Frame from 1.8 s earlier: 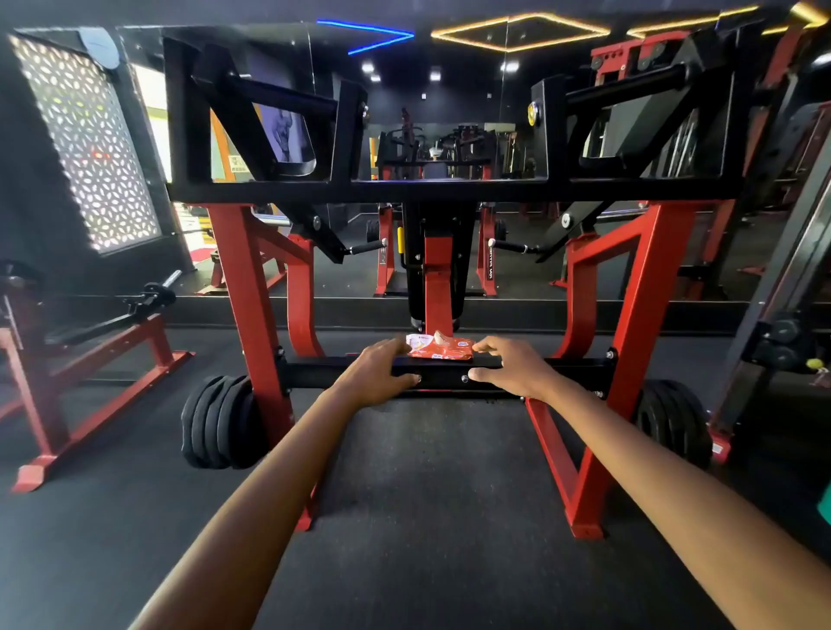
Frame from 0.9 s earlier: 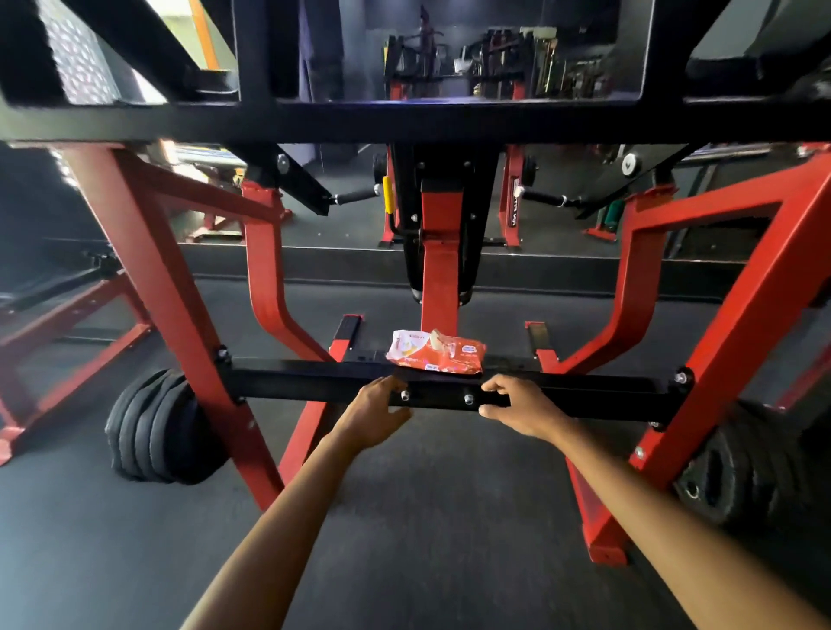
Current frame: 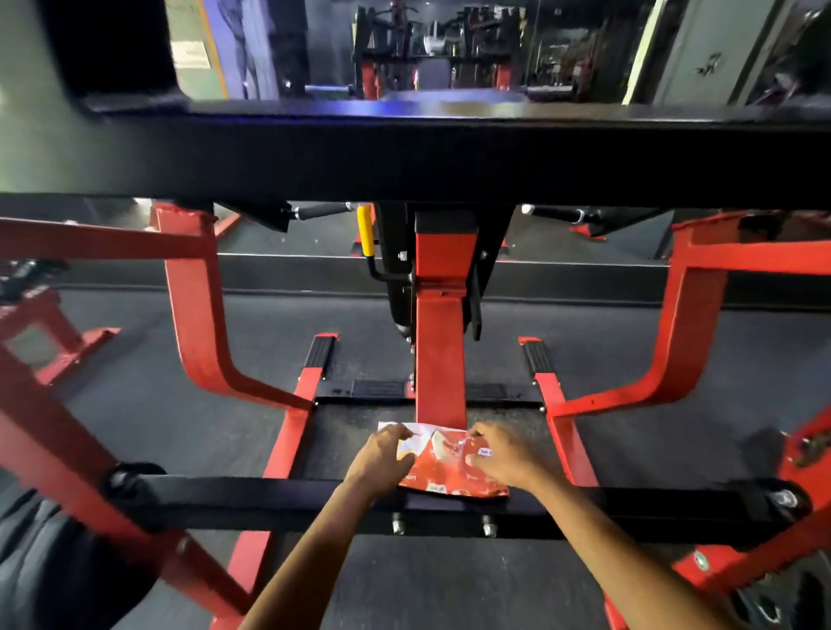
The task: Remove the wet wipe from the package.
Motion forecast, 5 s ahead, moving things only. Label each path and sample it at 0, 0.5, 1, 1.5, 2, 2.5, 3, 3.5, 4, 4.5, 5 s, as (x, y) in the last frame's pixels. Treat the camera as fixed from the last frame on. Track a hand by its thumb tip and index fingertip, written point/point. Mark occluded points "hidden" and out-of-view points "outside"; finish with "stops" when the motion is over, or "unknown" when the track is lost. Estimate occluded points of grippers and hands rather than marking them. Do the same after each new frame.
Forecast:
white wet wipe: (443, 447) (443, 447) (443, 447) (443, 447) (443, 447) (446, 445) (452, 433) (450, 424) (451, 418) (454, 405) (456, 397)
red and white wet wipe package: (443, 460) (440, 459) (441, 458) (443, 456) (437, 455) (436, 453) (446, 443) stops
left hand: (410, 453)/(408, 433) (415, 447)/(413, 428) (418, 447)/(416, 429) (421, 450)/(419, 440) (452, 507)/(469, 464) (448, 510)/(466, 465) (452, 511)/(472, 461) (460, 511)/(472, 458) stops
right hand: (469, 456)/(468, 441) (434, 441)/(430, 418) (437, 441)/(445, 427) (464, 439)/(463, 433) (469, 427)/(464, 432) (445, 419)/(443, 424) (454, 410)/(457, 411) (451, 392)/(455, 395) (452, 378)/(454, 382) (460, 361)/(463, 365) (466, 350)/(468, 352)

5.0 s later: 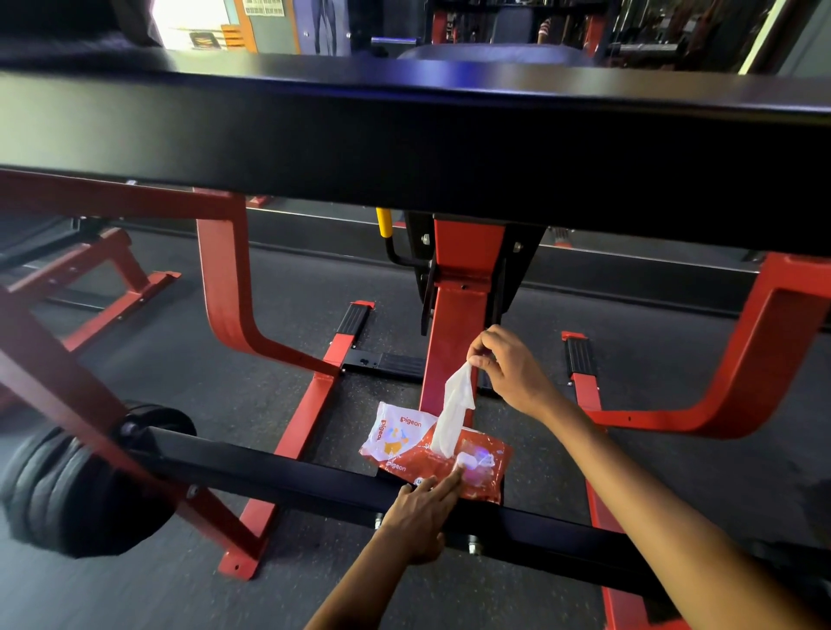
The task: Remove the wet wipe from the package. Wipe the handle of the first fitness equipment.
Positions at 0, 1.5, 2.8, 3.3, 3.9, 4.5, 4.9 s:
white wet wipe: (453, 409) (1, 530) outside outside (0, 170) (78, 126) (106, 119)
red and white wet wipe package: (435, 453) (335, 516) hidden hidden hidden hidden hidden
left hand: (443, 532)/(465, 472) outside outside outside outside (45, 147)/(46, 142) (81, 131)/(81, 130)
right hand: (471, 359)/(473, 362) outside outside outside (32, 160)/(17, 155) (97, 119)/(92, 118) (119, 112)/(115, 110)

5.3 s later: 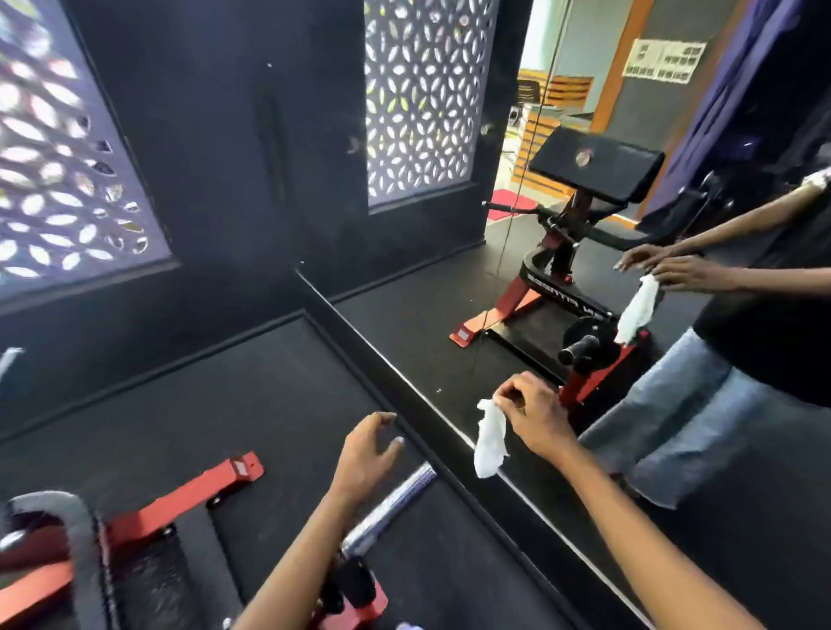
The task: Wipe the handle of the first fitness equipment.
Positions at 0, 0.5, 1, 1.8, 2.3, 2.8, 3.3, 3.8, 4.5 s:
white wet wipe: (491, 439) (432, 319) (335, 297) (199, 345) (5, 362) outside outside outside outside
left hand: (402, 433)/(396, 414) (382, 329)/(375, 318) (284, 339)/(270, 331) (156, 406)/(134, 409) (8, 398)/outside outside outside outside outside
right hand: (496, 396)/(495, 398) (431, 292)/(430, 293) (320, 280)/(323, 279) (153, 329)/(157, 327) outside outside outside outside outside

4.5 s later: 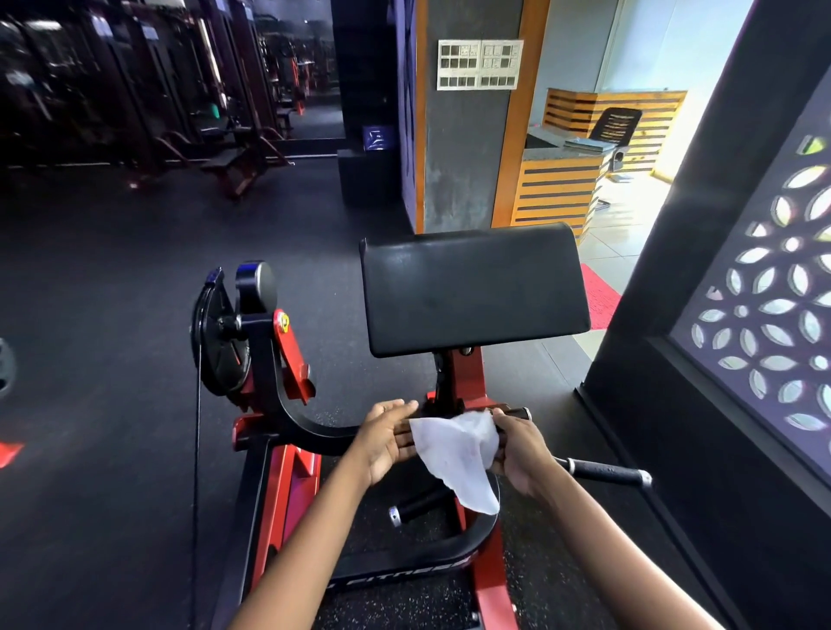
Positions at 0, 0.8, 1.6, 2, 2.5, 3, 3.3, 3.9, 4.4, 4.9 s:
white wet wipe: (458, 455) (457, 435) (458, 415) (474, 414) (474, 407) (473, 403) (470, 401) (461, 399) (462, 405) (447, 399)
left hand: (416, 406)/(414, 405) (434, 426)/(433, 416) (429, 391)/(426, 395) (432, 405)/(432, 386) (434, 398)/(429, 402) (434, 397)/(429, 395) (425, 388)/(420, 387) (414, 378)/(415, 380) (434, 386)/(430, 386) (446, 382)/(438, 375)
right hand: (491, 412)/(476, 429) (498, 413)/(478, 412) (479, 388)/(493, 403) (496, 373)/(501, 390) (493, 384)/(502, 383) (501, 382)/(505, 384) (503, 380)/(507, 387) (505, 382)/(508, 372) (503, 392)/(508, 384) (435, 422)/(462, 397)

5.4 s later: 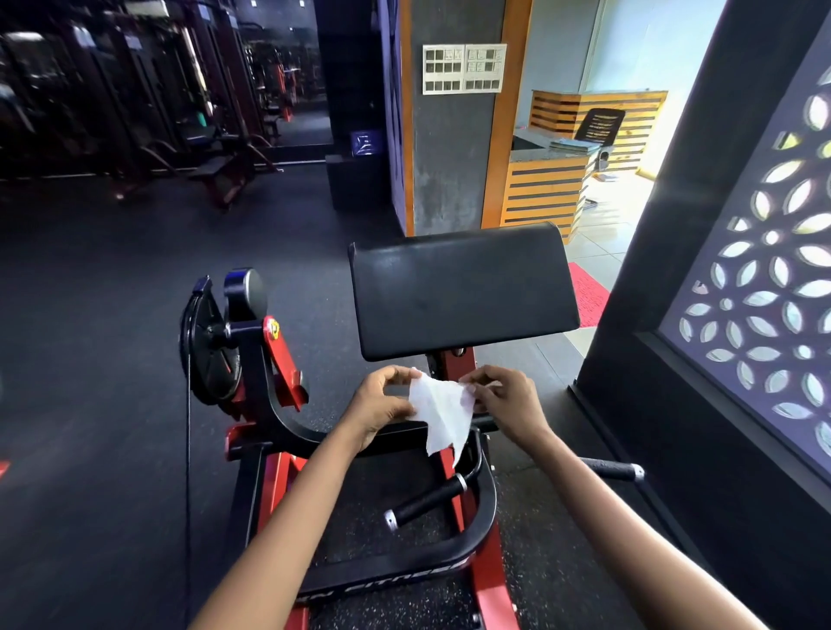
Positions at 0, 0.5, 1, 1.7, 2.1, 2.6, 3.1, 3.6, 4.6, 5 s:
white wet wipe: (444, 412) (456, 402) (456, 405) (445, 408) (444, 408) (434, 398) (453, 402) (448, 395) (456, 403) (446, 409)
left hand: (410, 414)/(419, 382) (378, 401)/(396, 398) (419, 378)/(417, 369) (439, 366)/(443, 360) (447, 378)/(443, 361) (419, 361)/(424, 341) (429, 405)/(426, 386) (428, 396)/(422, 382) (444, 398)/(443, 393) (438, 400)/(448, 397)
right hand: (476, 388)/(463, 385) (511, 359)/(514, 355) (494, 364)/(495, 362) (451, 369)/(451, 360) (465, 376)/(458, 352) (455, 397)/(445, 386) (469, 382)/(472, 353) (468, 389)/(464, 383) (462, 398)/(469, 388) (442, 429)/(434, 393)

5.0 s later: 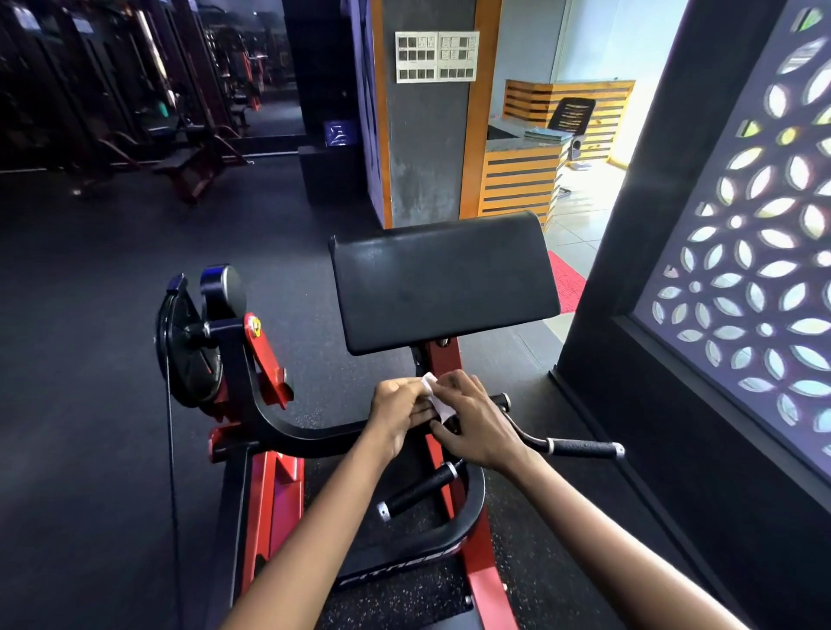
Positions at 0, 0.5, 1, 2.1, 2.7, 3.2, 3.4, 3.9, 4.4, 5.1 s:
white wet wipe: (438, 399) (454, 434) (500, 454) (553, 439) (609, 444) (557, 436) (549, 437) (592, 441) (552, 436) (562, 435)
left hand: (429, 391)/(440, 388) (442, 426)/(452, 419) (499, 452)/(496, 436) (537, 442)/(536, 439) (535, 443)/(537, 435) (536, 440)/(519, 410) (534, 439)/(506, 401) (530, 439)/(507, 403) stops
right hand: (435, 419)/(425, 384) (452, 429)/(456, 411) (501, 467)/(500, 451) (556, 447)/(554, 440) (602, 456)/(602, 445) (563, 441)/(559, 433) (562, 440)/(549, 436) (603, 454)/(588, 440) (562, 433)/(543, 434) (574, 437)/(563, 441)

